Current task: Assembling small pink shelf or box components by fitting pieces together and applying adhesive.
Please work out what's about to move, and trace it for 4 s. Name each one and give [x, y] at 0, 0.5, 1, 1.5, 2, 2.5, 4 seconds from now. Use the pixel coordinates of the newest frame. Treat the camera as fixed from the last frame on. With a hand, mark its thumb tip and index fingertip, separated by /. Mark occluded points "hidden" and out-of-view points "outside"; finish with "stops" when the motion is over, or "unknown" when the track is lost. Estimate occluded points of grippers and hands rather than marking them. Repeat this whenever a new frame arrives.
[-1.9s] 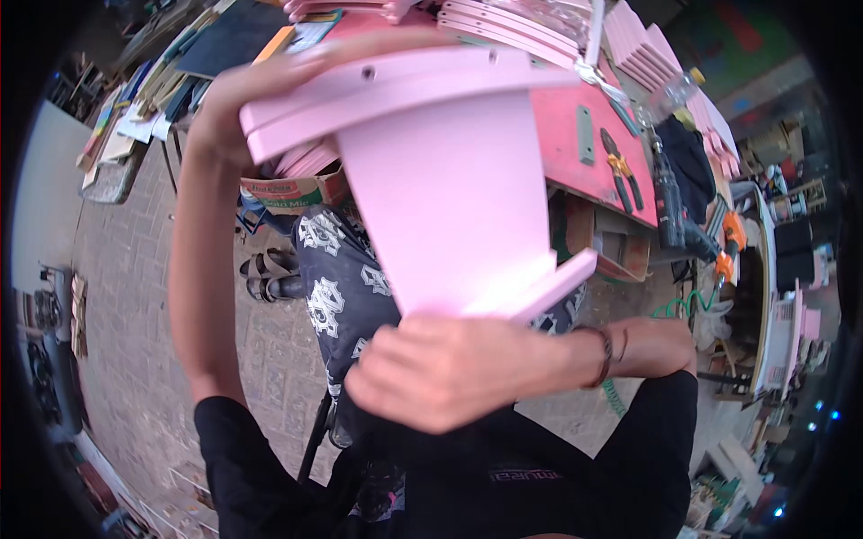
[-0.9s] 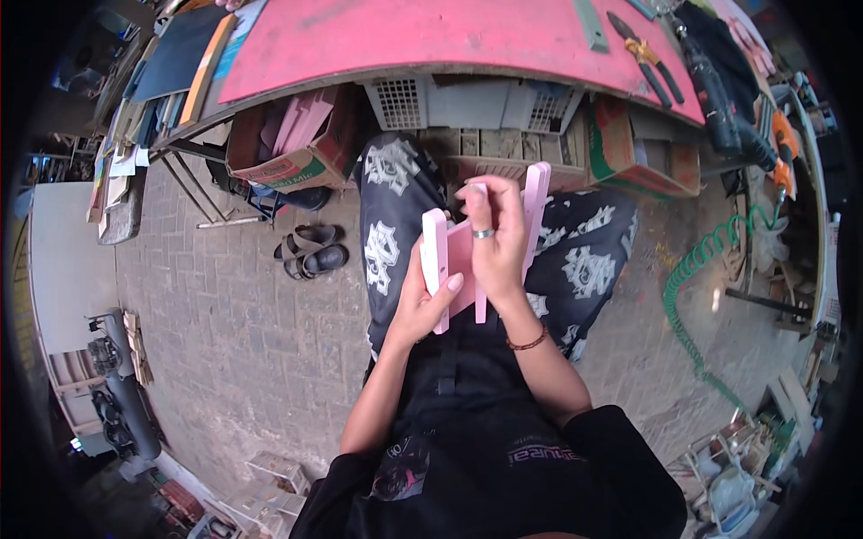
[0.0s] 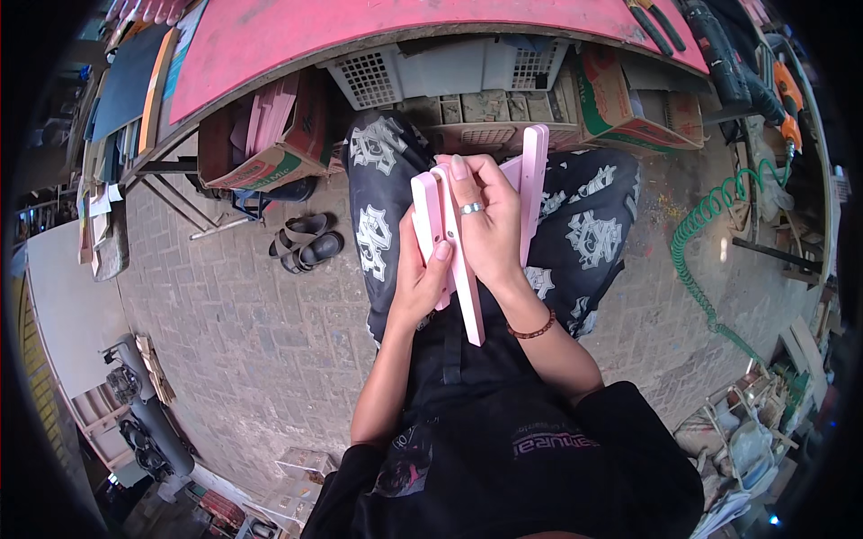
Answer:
pink panel with two side rails: [483, 222] [475, 203] [469, 206] [466, 203] [454, 205] [443, 202] [447, 206]
left hand: [448, 242]/[421, 196] [429, 234]/[400, 190] [422, 221]/[403, 186] [416, 216]/[398, 185] [397, 213]/[384, 188] [386, 213]/[375, 188] [335, 191]/[332, 153]
right hand: [458, 165]/[444, 170] [446, 220]/[445, 178] [464, 260]/[459, 219] [456, 252]/[453, 208] [440, 254]/[426, 213] [434, 244]/[405, 208] [505, 159]/[530, 95]

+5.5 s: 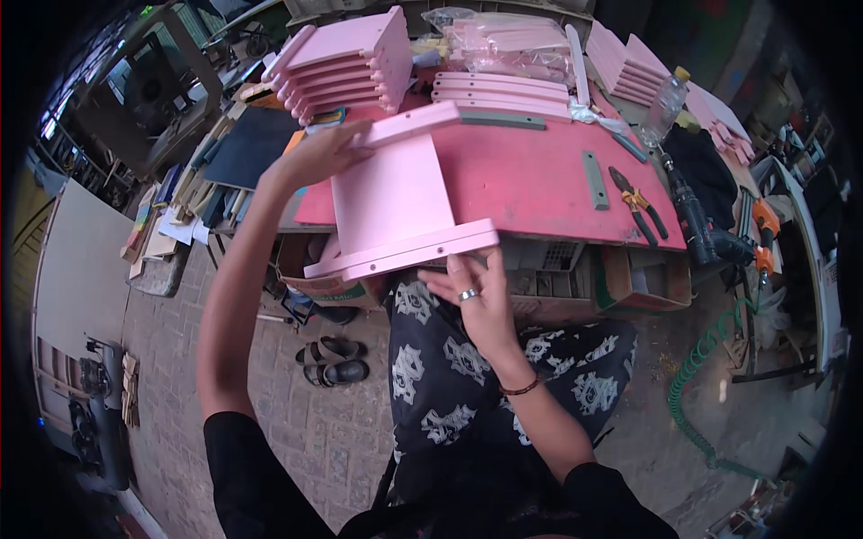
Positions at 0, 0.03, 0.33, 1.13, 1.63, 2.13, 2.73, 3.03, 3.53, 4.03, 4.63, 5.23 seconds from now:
pink panel with two side rails: [394, 194] [394, 197] [405, 198] [391, 180] [391, 180] [391, 180] [391, 180] [391, 180] [394, 175] [416, 172] [445, 170] [449, 164]
flat pink panel: hidden hidden hidden hidden hidden [342, 250] [455, 368] [608, 265] [527, 190] [526, 190] [541, 190] [542, 183]
left hand: [368, 157]/[366, 128] [371, 157]/[371, 132] [387, 217]/[395, 165] [358, 242]/[350, 230] [321, 237]/[314, 235] [315, 275]/[319, 255] [409, 440]/[412, 447] [399, 306]/[395, 270] [395, 241]/[389, 199] [408, 249]/[405, 206] [440, 250]/[434, 206] [458, 247]/[450, 203]
right hand: [461, 258]/[472, 236] [453, 258]/[468, 236] [453, 257]/[483, 226] [506, 372]/[508, 353] [499, 375]/[498, 361] [494, 377]/[491, 365] [521, 398]/[497, 350] [659, 319]/[649, 283] [570, 205]/[588, 198] [552, 262]/[556, 220] [566, 257]/[576, 228] [570, 252]/[581, 223]

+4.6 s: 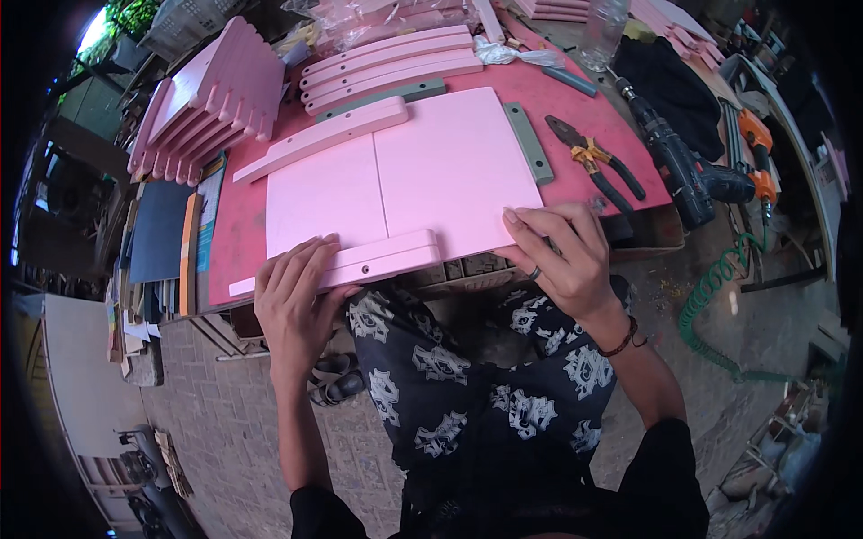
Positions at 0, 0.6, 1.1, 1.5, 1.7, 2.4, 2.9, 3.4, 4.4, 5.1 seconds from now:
pink panel with two side rails: [325, 198] [325, 190] [327, 187] [326, 192] [326, 195] [336, 178] [329, 181] [330, 206] [341, 195] [318, 192]
flat pink panel: [454, 175] [451, 167] [453, 170] [455, 178] [454, 181] [457, 167] [459, 176] [471, 182] [471, 176] [461, 177]
left hand: [355, 288]/[330, 243] [374, 279]/[346, 234] [401, 277]/[367, 233] [391, 281]/[371, 231] [390, 281]/[369, 235] [389, 267]/[364, 227] [406, 284]/[374, 248] [265, 237]/[252, 219] [307, 217]/[298, 178] [346, 227]/[386, 180]
right hand: [511, 249]/[512, 215] [513, 242]/[517, 206] [528, 242]/[539, 192] [535, 246]/[546, 192] [538, 242]/[545, 198] [547, 238]/[560, 209] [548, 253]/[563, 224] [568, 279]/[592, 239] [552, 270]/[582, 210] [546, 255]/[565, 201]

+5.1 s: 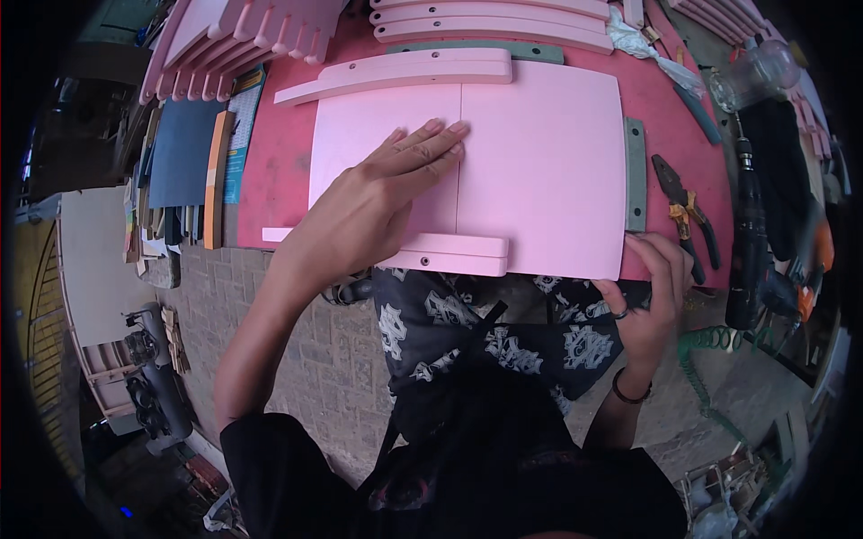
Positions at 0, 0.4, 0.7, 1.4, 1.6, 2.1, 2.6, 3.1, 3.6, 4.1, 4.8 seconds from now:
pink U-shaped frame: hidden hidden hidden hidden hidden hidden outside hidden [498, 500] [484, 358] [348, 429]
left hand: [402, 188]/[459, 148] [463, 293]/[469, 181] [467, 283]/[460, 174] [460, 239]/[442, 153] [460, 197]/[454, 137] [491, 214]/[488, 137] [500, 224]/[498, 147] [481, 176]/[481, 123] [447, 299]/[528, 200] [399, 366]/[449, 312] [327, 472]/[349, 271]
right hand: [593, 276]/[633, 236] [599, 267]/[635, 231] [595, 271]/[629, 238] [481, 483]/[493, 508] [572, 349]/[584, 327] outside outside unknown

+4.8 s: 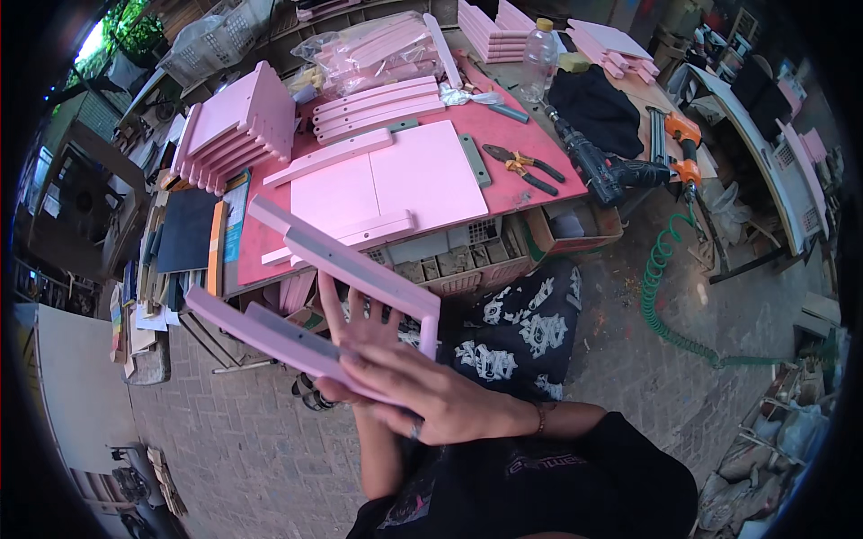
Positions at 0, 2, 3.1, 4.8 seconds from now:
pink U-shaped frame: [330, 310] [408, 409] [393, 393] [398, 378]
white plastic glue bag: [467, 97] [485, 350] [445, 351] [426, 328]
left hand: [318, 389]/[322, 270] [370, 405]/[387, 404] [368, 405]/[381, 402] [417, 355]/[397, 335]
right hand: [375, 411]/[348, 364] [485, 349]/[484, 324] [437, 367]/[453, 356] [420, 319]/[424, 325]

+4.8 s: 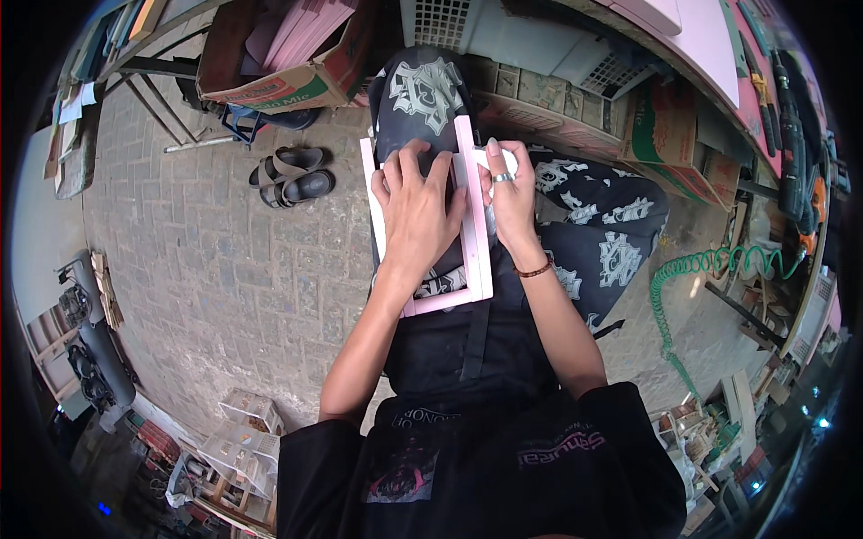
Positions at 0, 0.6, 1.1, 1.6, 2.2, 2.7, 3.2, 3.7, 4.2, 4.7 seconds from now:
pink U-shaped frame: [429, 222] [427, 220] [451, 223] [470, 229] [488, 234] [507, 233] [556, 243] [579, 259] [583, 262] hidden
white plastic glue bag: [496, 162] [501, 172] [537, 176] [564, 186] [569, 211] [582, 232] [620, 253] [660, 302] [644, 273] [642, 270]
left hand: [462, 193]/[447, 151] [386, 234]/[361, 197] [356, 214]/[447, 157] [391, 205]/[501, 191] [420, 200]/[506, 194] [449, 190]/[529, 194] [518, 186]/[587, 216] [564, 199]/[603, 231] [569, 202]/[609, 238] unknown
right hand: [491, 145]/[487, 154] [471, 165]/[492, 154] [512, 167]/[532, 154] [544, 174]/[560, 167] [585, 193]/[575, 191] [589, 220]/[585, 221] [631, 246]/[622, 244] [676, 299]/[667, 294] [649, 260]/[648, 262] [647, 253]/[648, 259]

